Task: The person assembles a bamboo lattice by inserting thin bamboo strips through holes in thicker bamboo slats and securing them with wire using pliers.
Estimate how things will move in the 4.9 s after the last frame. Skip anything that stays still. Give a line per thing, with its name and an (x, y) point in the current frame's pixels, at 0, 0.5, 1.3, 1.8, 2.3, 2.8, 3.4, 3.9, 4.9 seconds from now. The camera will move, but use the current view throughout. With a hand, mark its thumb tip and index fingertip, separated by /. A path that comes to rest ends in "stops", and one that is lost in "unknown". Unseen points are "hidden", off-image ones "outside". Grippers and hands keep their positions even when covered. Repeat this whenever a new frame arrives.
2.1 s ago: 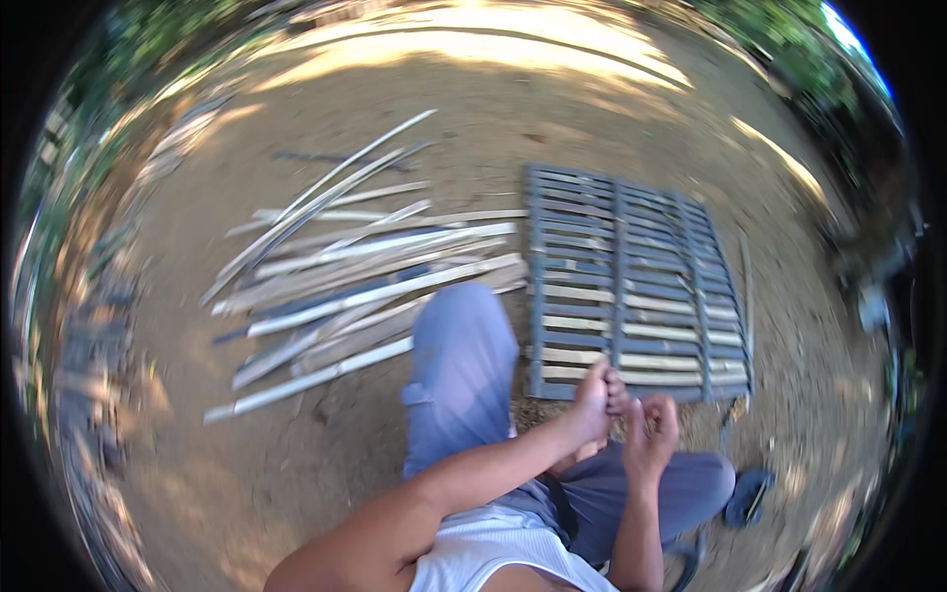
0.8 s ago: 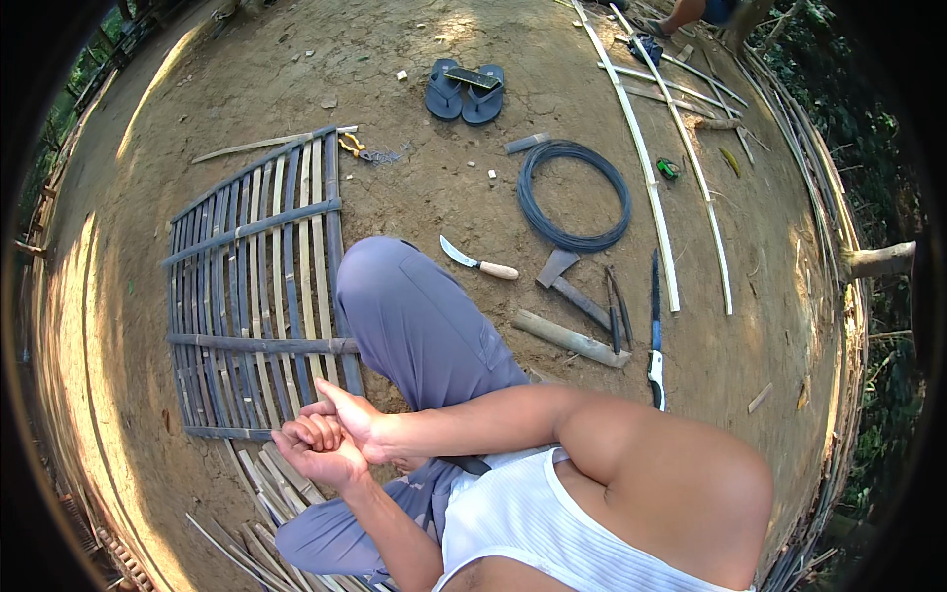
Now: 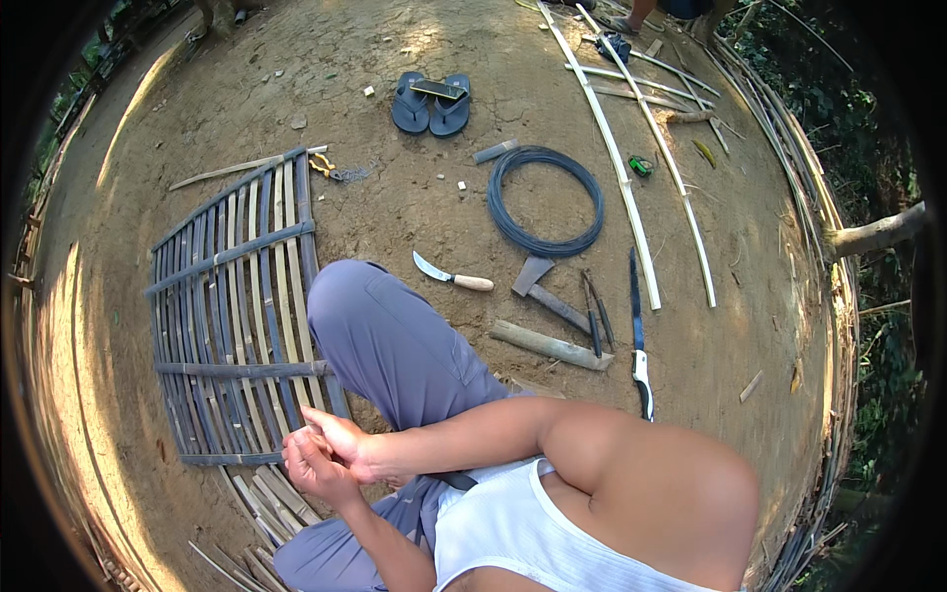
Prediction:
bamboo lattice panel: (237, 311) (237, 311) (237, 311) (237, 311) (237, 311) (237, 311) (254, 325) (250, 326) (239, 330)
left hand: (292, 437)/(321, 446) (301, 449)/(282, 426) (249, 539)/(236, 527) (276, 516)/(271, 509) (278, 496)/(272, 492) (322, 446)/(333, 454) (323, 432)/(334, 430) (304, 437)/(328, 441) (273, 448)/(293, 434)
right hand: (304, 405)/(303, 438) (307, 405)/(300, 431) (339, 251)/(285, 275) (488, 213)/(479, 221) (449, 234)/(458, 234) (451, 214)/(454, 207) (469, 270)/(474, 261) (443, 248)/(443, 240) (288, 290)/(280, 275)

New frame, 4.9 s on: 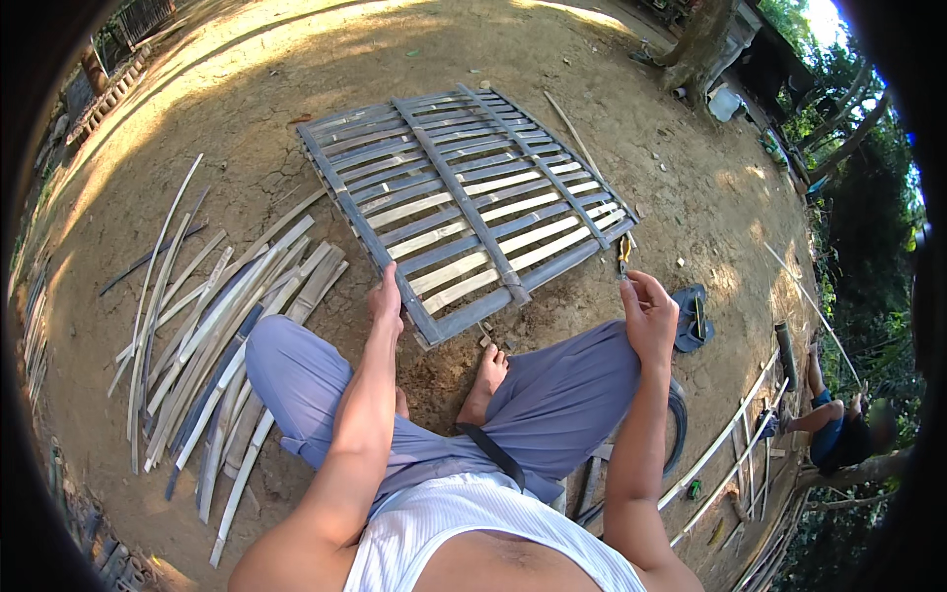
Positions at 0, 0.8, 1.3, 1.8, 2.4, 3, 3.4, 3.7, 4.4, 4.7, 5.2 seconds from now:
bamboo lattice panel: (471, 200) (481, 193) (483, 198) (466, 213) stops
dark metal pincers: (608, 503) (608, 503) (614, 499) (635, 467) (529, 323) (517, 314) (520, 312) (522, 317) (517, 316) (517, 317) (555, 329)
left hand: (392, 262)/(404, 281) (385, 276)/(393, 292) (401, 291)/(411, 310) (391, 304)/(393, 320) (398, 305)/(397, 321) (395, 306)/(395, 322) (398, 307)/(399, 322) (399, 308)/(401, 324) (396, 306)/(397, 321) (399, 305)/(398, 321) (390, 307)/(395, 324)
right hand: (627, 286)/(631, 275) (590, 461)/(595, 459) (600, 489)/(617, 495) (623, 467)/(639, 468) (525, 350)/(540, 327) (516, 341)/(529, 314) (518, 335)/(531, 307) (521, 338)/(534, 314) (518, 341)/(533, 315) (517, 345)/(529, 318) (540, 353)/(559, 344)

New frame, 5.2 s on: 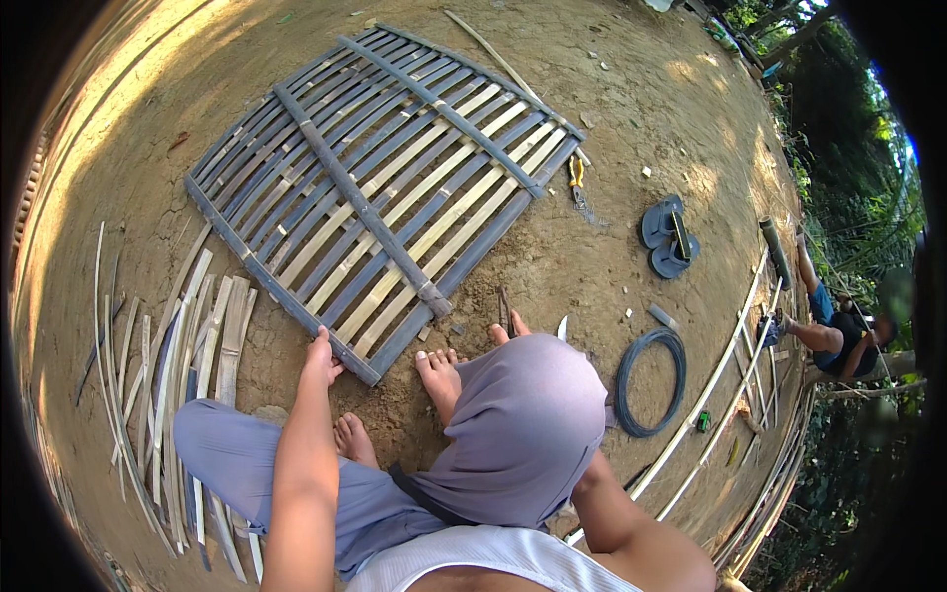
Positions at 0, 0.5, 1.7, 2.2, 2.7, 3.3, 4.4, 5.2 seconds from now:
bamboo lattice panel: (382, 185) (384, 182) (378, 174) (348, 190) (354, 191) (348, 177) (326, 173) (243, 136)
dark metal pincers: (505, 312) (514, 316) hidden hidden hidden hidden hidden (425, 438)
left hand: (321, 324)/(334, 336) (319, 325)/(329, 334) (343, 302)/(344, 314) (329, 291)/(365, 307) (360, 303)/(384, 316) (377, 310)/(392, 322) (413, 303)/(432, 314) (356, 269)/(377, 262)
right hand: (495, 338)/(517, 318) (504, 360)/(516, 338) (705, 276)/(701, 271) (481, 226)/(490, 185) (445, 221)/(459, 196) (423, 208)/(436, 191) (324, 283)/(332, 227) (396, 173)/(358, 124)

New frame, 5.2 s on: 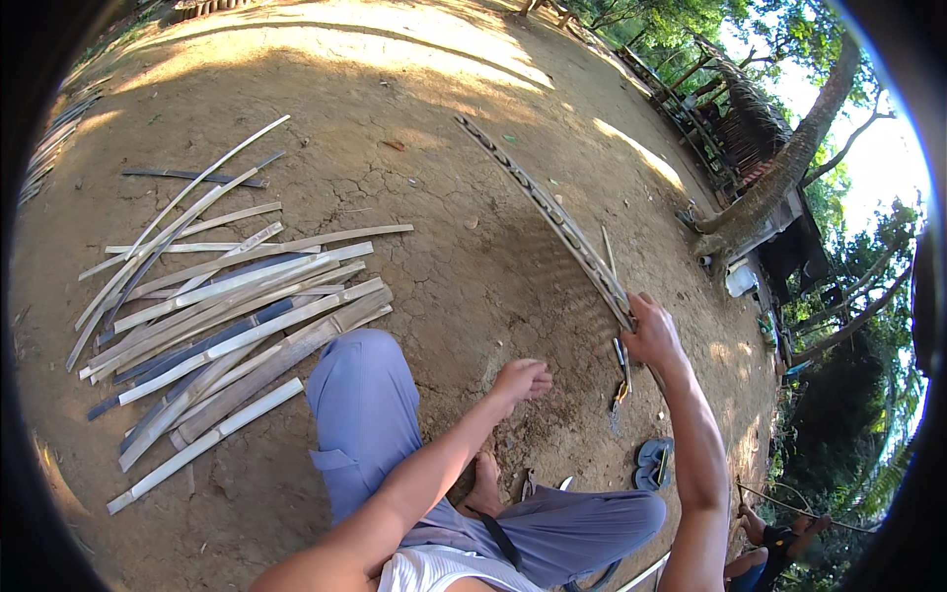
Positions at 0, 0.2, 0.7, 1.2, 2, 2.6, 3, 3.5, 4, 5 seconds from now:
bamboo lattice panel: (570, 244) (606, 287) (598, 301) (630, 280) (587, 354) (579, 359) (563, 361) (582, 378) (612, 361) (469, 237)
left hand: (541, 361)/(545, 366) (469, 286)/(477, 289) (417, 157)/(441, 151) (442, 153)/(455, 179) (478, 235)/(489, 258) (493, 254)/(501, 266) (481, 252)/(488, 267) (483, 277)/(483, 280) (451, 234)/(459, 229) (312, 262)/(308, 249)
right hand: (634, 334)/(631, 300) (691, 370)/(687, 331) (734, 451)/(739, 412) (765, 405)/(778, 377) (730, 501)/(747, 472) (740, 494)/(729, 478) (713, 490)/(702, 481) (717, 501)/(716, 495) (753, 462)/(756, 447) (591, 255)/(577, 245)

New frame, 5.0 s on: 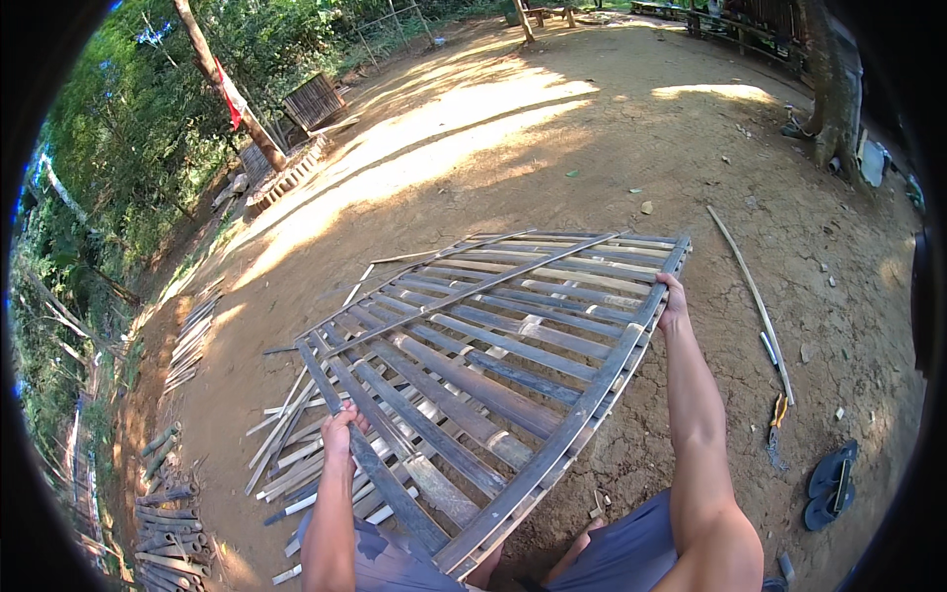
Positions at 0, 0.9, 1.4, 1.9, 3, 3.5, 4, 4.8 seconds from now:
bamboo lattice panel: (481, 340) (513, 376) (595, 341) (533, 384) (532, 368) (508, 377) (571, 382) (609, 401)
pale thin bamboo strip: hidden hidden (323, 378) (323, 378) (391, 352) (364, 407) hidden hidden
left hand: (354, 411)/(350, 402) (545, 395)/(531, 390) (750, 385)/(702, 343) (579, 511)/(588, 518) (335, 382)/(331, 382) (352, 440)/(362, 447) (469, 501)/(485, 490) (520, 514)/(529, 513)
right hand: (658, 274)/(643, 268) (805, 470)/(832, 373) (535, 432)/(474, 386) (567, 479)/(528, 465) (586, 492)/(565, 472) (565, 485)/(530, 456) (543, 485)/(527, 452) (706, 491)/(700, 470)

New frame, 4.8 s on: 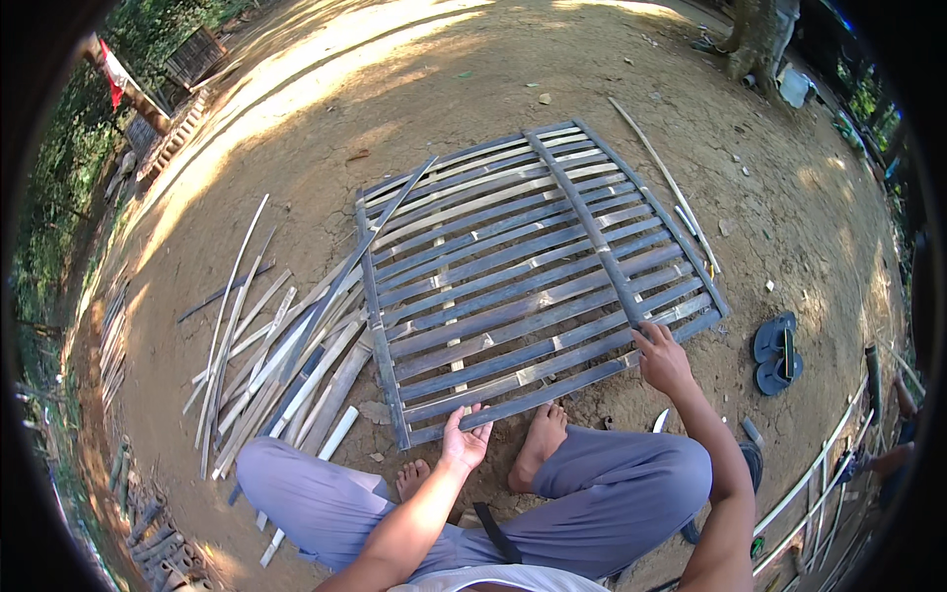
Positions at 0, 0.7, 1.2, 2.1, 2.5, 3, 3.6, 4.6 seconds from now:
bamboo lattice panel: (525, 274) (484, 263) (492, 261) (504, 281) (503, 279) (509, 276) stops
dark gray bamboo slat: (355, 259) (355, 259) (348, 290) (450, 283) (438, 290) (441, 283) (455, 275) (462, 278)
left hand: (461, 407)/(470, 405) (508, 414)/(513, 410) (509, 415)/(518, 412) (484, 402)/(479, 392) (455, 393)/(444, 383) (451, 389)/(460, 386) (481, 389)/(493, 383) (498, 390)/(507, 390)
right hand: (645, 356)/(634, 334) (361, 369)/(347, 351) (328, 397)/(347, 381) (481, 385)/(499, 336) (506, 405)/(486, 356) (517, 386)/(489, 361) (525, 389)/(497, 364) (505, 385)/(517, 381)

